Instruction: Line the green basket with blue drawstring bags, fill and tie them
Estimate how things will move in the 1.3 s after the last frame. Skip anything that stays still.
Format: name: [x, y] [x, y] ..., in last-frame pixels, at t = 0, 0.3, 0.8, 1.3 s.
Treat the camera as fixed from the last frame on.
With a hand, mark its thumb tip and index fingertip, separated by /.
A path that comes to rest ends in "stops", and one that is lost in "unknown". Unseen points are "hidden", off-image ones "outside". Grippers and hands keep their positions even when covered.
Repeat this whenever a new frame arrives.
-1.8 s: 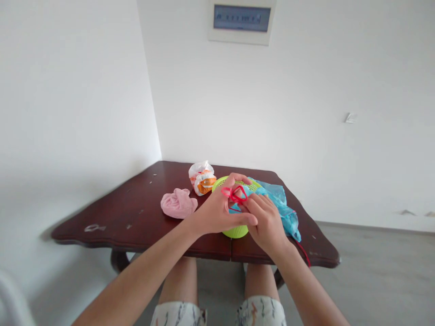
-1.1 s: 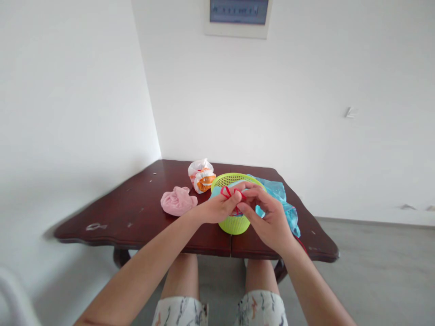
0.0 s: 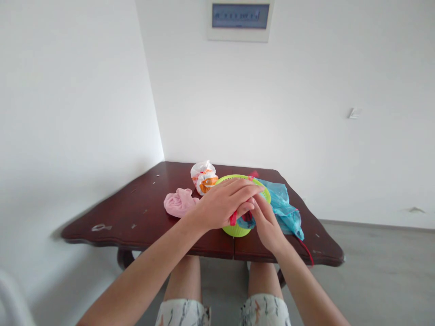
blue drawstring bag: [246, 216] [235, 197] [242, 191] [243, 192]
left hand: [256, 206]/[268, 195] [255, 226]/[280, 198] [240, 199]/[240, 190] [237, 199]/[239, 198]
right hand: [248, 199]/[239, 198] [250, 195]/[246, 202] [274, 182]/[267, 192] [255, 204]/[258, 197]

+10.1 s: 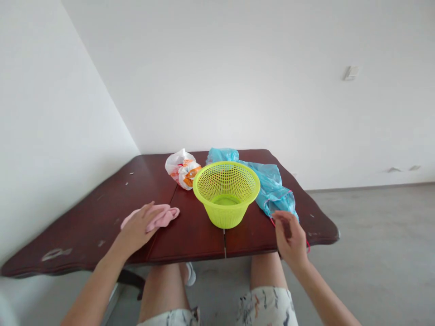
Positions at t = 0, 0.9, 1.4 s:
blue drawstring bag: [273, 190] [279, 224] [288, 285]
right hand: [277, 222]/[273, 215] [269, 182]/[272, 185] [273, 219]/[275, 219]

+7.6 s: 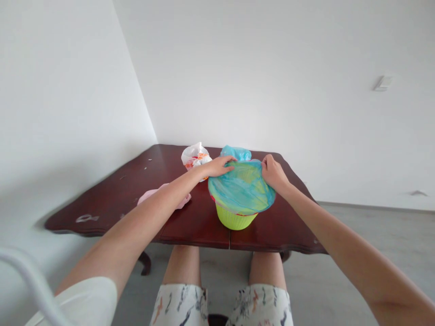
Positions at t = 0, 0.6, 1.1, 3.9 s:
left hand: [234, 168]/[237, 162] [229, 180]/[232, 175] [221, 210]/[217, 208] [236, 191]/[233, 191]
right hand: [264, 164]/[261, 165] [274, 178]/[271, 174] [274, 209]/[272, 211] [239, 197]/[243, 200]

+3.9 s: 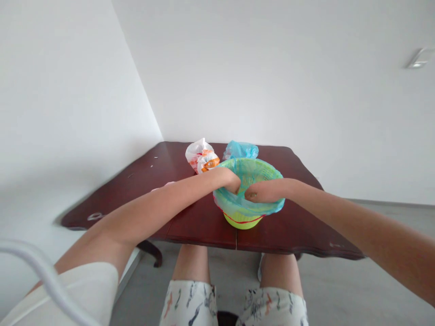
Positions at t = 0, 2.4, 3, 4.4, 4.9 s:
white and orange crumpled bag: [202, 157] [247, 192] [247, 192] [242, 193] [242, 196]
left hand: [242, 190]/[240, 189] [245, 210]/[248, 209] [235, 225]/[248, 210] [209, 197]/[209, 195] [210, 195]/[214, 199]
right hand: [246, 196]/[250, 199] [271, 266]/[269, 269] unknown

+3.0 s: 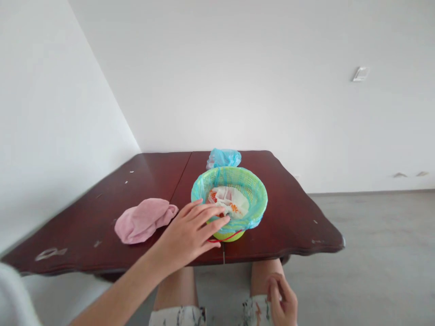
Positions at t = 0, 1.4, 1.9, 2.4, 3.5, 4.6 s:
white and orange crumpled bag: [228, 202] [223, 203] [224, 206] [220, 208] [234, 203] [226, 197]
left hand: [217, 239]/[230, 220] [188, 212]/[189, 209] [188, 209]/[193, 214] [197, 206]/[201, 207] [213, 201]/[222, 201] [202, 158]/[212, 173]

